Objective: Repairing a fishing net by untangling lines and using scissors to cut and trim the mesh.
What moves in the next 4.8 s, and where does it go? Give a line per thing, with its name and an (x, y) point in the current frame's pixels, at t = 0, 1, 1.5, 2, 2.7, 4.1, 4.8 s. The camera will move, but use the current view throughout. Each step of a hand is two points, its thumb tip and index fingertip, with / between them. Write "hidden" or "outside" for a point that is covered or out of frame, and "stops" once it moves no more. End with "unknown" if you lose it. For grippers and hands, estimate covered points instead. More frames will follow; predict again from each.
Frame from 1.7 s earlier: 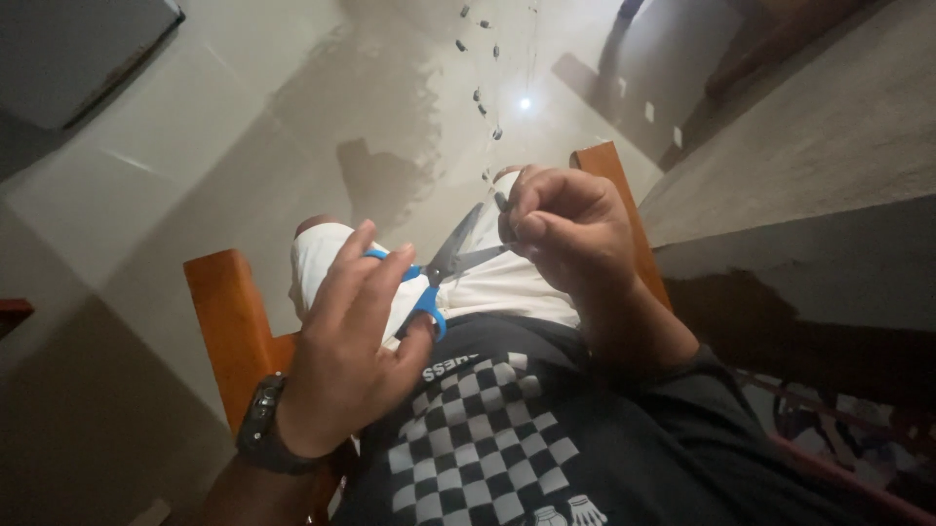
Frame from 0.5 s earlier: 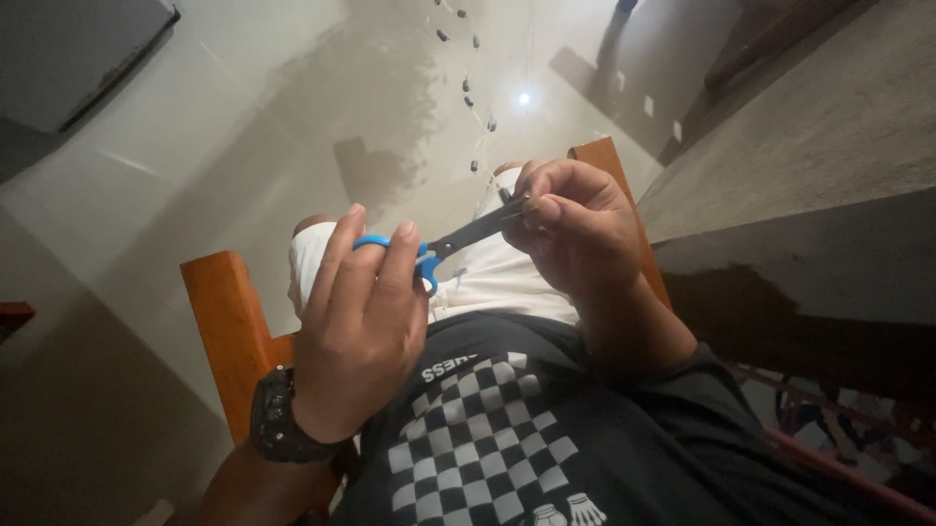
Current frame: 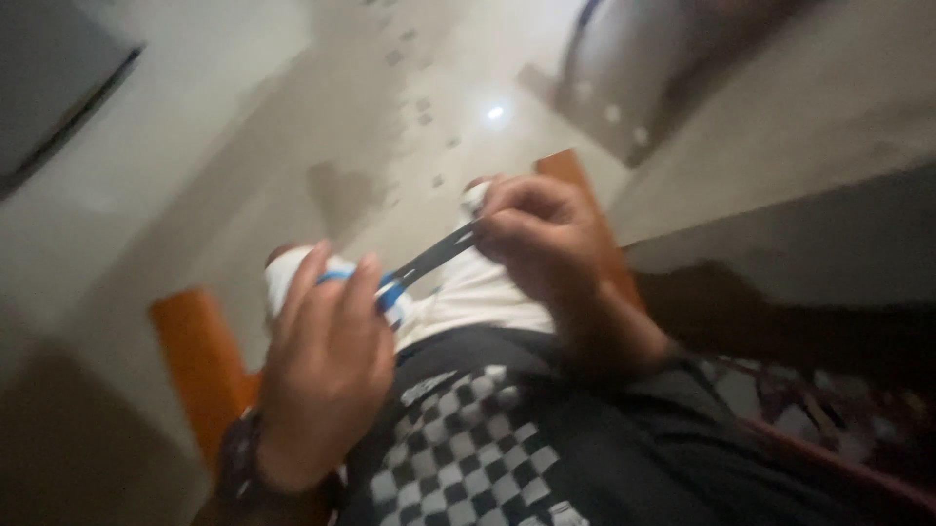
blue-handled scissors: (398, 281) (406, 282) (399, 282) (430, 281) (439, 275) (436, 176) (400, 161)
fishing net with weighted line: (446, 153) (441, 155) (439, 155) (443, 159) (456, 152) (473, 158) (471, 169)
left hand: (371, 304)/(376, 261) (380, 306)/(382, 264) (375, 308)/(373, 267) (410, 304)/(405, 266) (411, 304)/(415, 258) (482, 216)/(441, 177) (452, 219)/(415, 168)
right hand: (491, 223)/(492, 228) (489, 230)/(483, 238) (499, 212)/(504, 230) (515, 197)/(513, 221) (531, 180)/(519, 187) (516, 217)/(499, 213) (498, 222)/(494, 222)

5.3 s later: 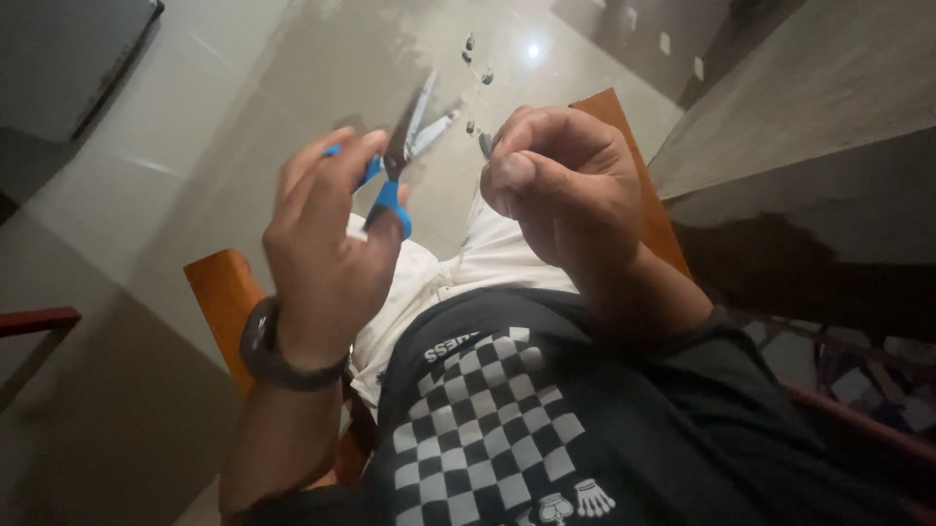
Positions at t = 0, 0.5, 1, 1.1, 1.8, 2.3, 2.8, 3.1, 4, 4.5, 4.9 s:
blue-handled scissors: (393, 164) (407, 246) (387, 255) (384, 261) (421, 241) (537, 246) (430, 212) (420, 238) (446, 270) (449, 255) (451, 251)
fishing net with weighted line: (478, 99) (485, 94) (486, 87) (488, 90) (495, 93) (496, 94) (475, 88) (480, 103) (485, 103) (474, 113) (476, 116)
left hand: (390, 191)/(376, 144) (411, 265)/(395, 217) (369, 273)/(377, 222) (358, 281)/(374, 226) (444, 235)/(425, 185) (511, 218)/(508, 191) (417, 213)/(408, 165) (426, 229)/(408, 188) (469, 288)/(449, 243) (470, 265)/(455, 214) (465, 261)/(456, 210)
right hand: (505, 165)/(506, 170) (527, 147)/(532, 151) (516, 162)/(523, 161) (515, 161)/(523, 160) (508, 165)/(514, 159) (509, 164)/(506, 163) (505, 187)/(502, 174) (509, 186)/(515, 181) (508, 177)/(516, 182) (505, 191)/(503, 186) (501, 200)/(504, 181)

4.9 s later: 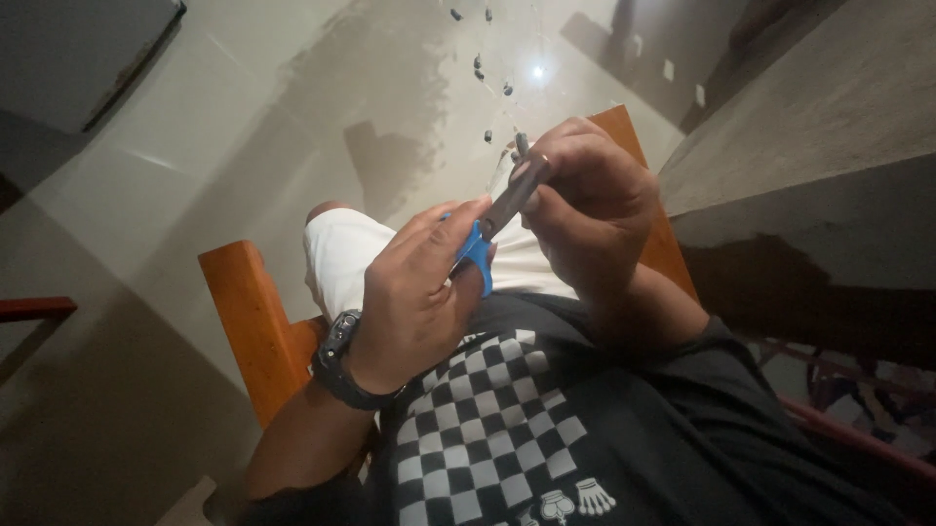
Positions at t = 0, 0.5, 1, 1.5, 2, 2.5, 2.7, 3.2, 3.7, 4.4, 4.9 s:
blue-handled scissors: (486, 228) (256, 308) (253, 354) stops
fishing net with weighted line: (512, 108) (504, 123) (512, 96) (572, 37) (516, 72) (452, 123) (402, 115) (413, 113) (410, 123) (393, 112) (410, 115)
blue netting needle: hidden (447, 223) (447, 223) (418, 173) (485, 55) (406, 166) (383, 160) (398, 159) (391, 178) (372, 168) (374, 170)
left hand: (487, 250)/(482, 200) (263, 329)/(261, 328) (340, 299)/(336, 287) (425, 165)/(440, 178) (503, 93)/(515, 112) (404, 189)/(420, 195) (386, 186)/(403, 190) (391, 178)/(407, 188) (386, 192)/(403, 202) (371, 182)/(388, 197) (393, 187)/(414, 209)
right hand: (528, 189)/(534, 170) (527, 153)/(537, 161) (555, 111)/(555, 112) (630, 80)/(627, 75) (564, 124)/(537, 117) (493, 160)/(479, 168) (481, 158)/(466, 178) (492, 178)/(475, 197) (493, 190)/(489, 207) (461, 157)/(462, 195) (449, 185)/(451, 220)

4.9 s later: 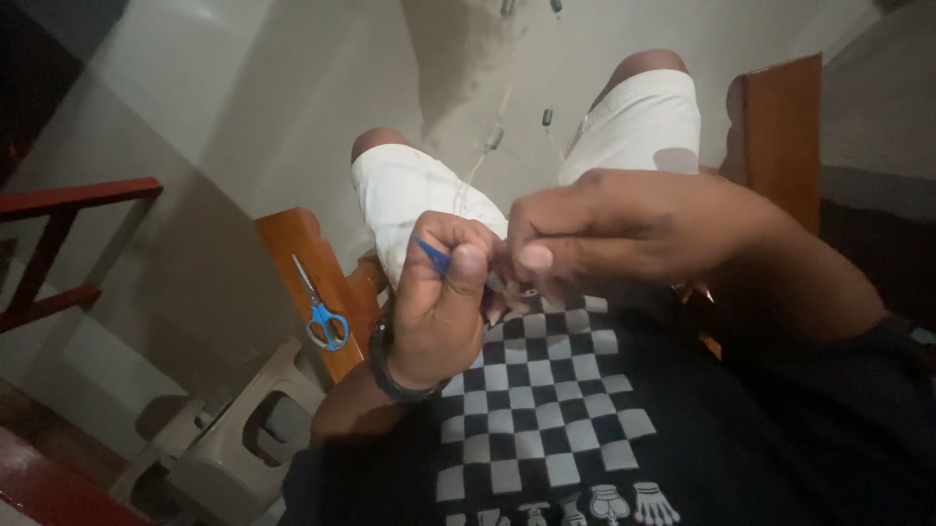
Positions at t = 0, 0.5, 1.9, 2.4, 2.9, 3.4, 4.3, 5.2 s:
fishing net with weighted line: (494, 140) (465, 129) (561, 139) (617, 128) (598, 118) (567, 143) (593, 154) (815, 84)
blue netting needle: (446, 267) (417, 243) (375, 309) (582, 229) (647, 227) (404, 392) (643, 442) outside
left hand: (466, 250)/(488, 257) (442, 230)/(460, 240) (390, 332)/(382, 286) (540, 262)/(566, 229) (629, 266)/(639, 206) (461, 395)/(490, 378) (639, 457)/(614, 447) outside
right hand: (538, 268)/(533, 292) (558, 276)/(520, 260) (613, 227)/(600, 219) (659, 238)/(649, 231) (613, 255)/(608, 252) (576, 216)/(568, 210) (617, 213)/(617, 204) (854, 149)/(849, 128)

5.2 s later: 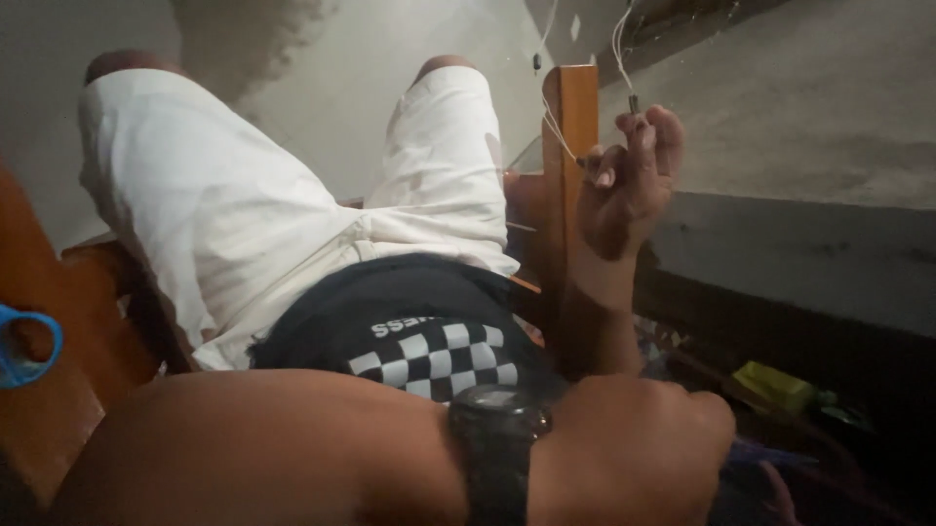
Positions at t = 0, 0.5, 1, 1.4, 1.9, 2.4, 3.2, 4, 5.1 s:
fishing net with weighted line: (626, 80) (654, 94) (651, 95) (661, 69) (627, 65) (618, 62) (629, 51) (592, 115) (530, 68)
blue netting needle: (753, 454) (845, 501) (854, 498) (862, 496) outside (923, 453) (832, 415) (623, 166) (390, 242)
left hand: (699, 468)/(693, 446) outside unknown
right hand: (649, 135)/(648, 117) (686, 154)/(684, 135) (698, 145)/(695, 126) (701, 125)/(694, 111) (671, 123)/(663, 109) (680, 110)/(671, 104) (674, 115)/(662, 112) (653, 171)/(644, 169) (571, 124)/(567, 128)

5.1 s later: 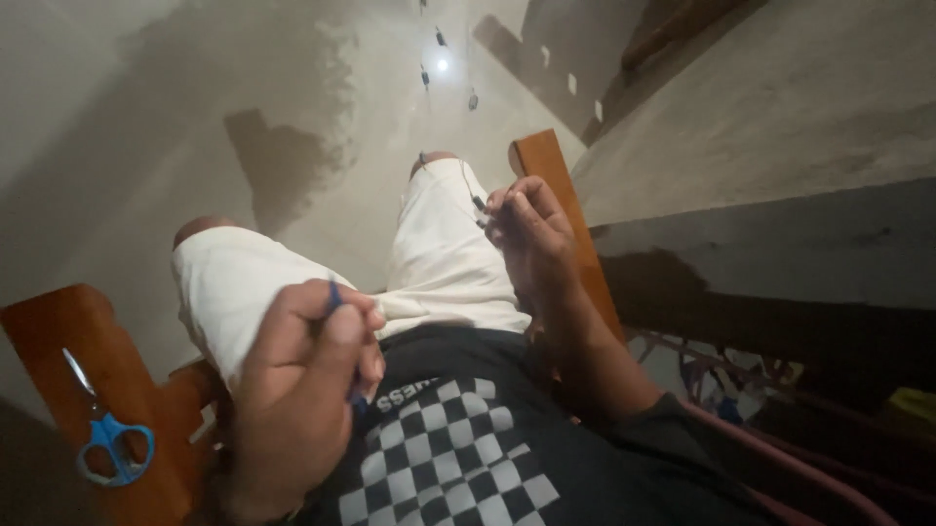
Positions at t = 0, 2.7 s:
fishing net with weighted line: (465, 168) (444, 227)
left hand: (348, 312)/(369, 309) outside
right hand: (514, 201)/(511, 204) (523, 248)/(513, 250)

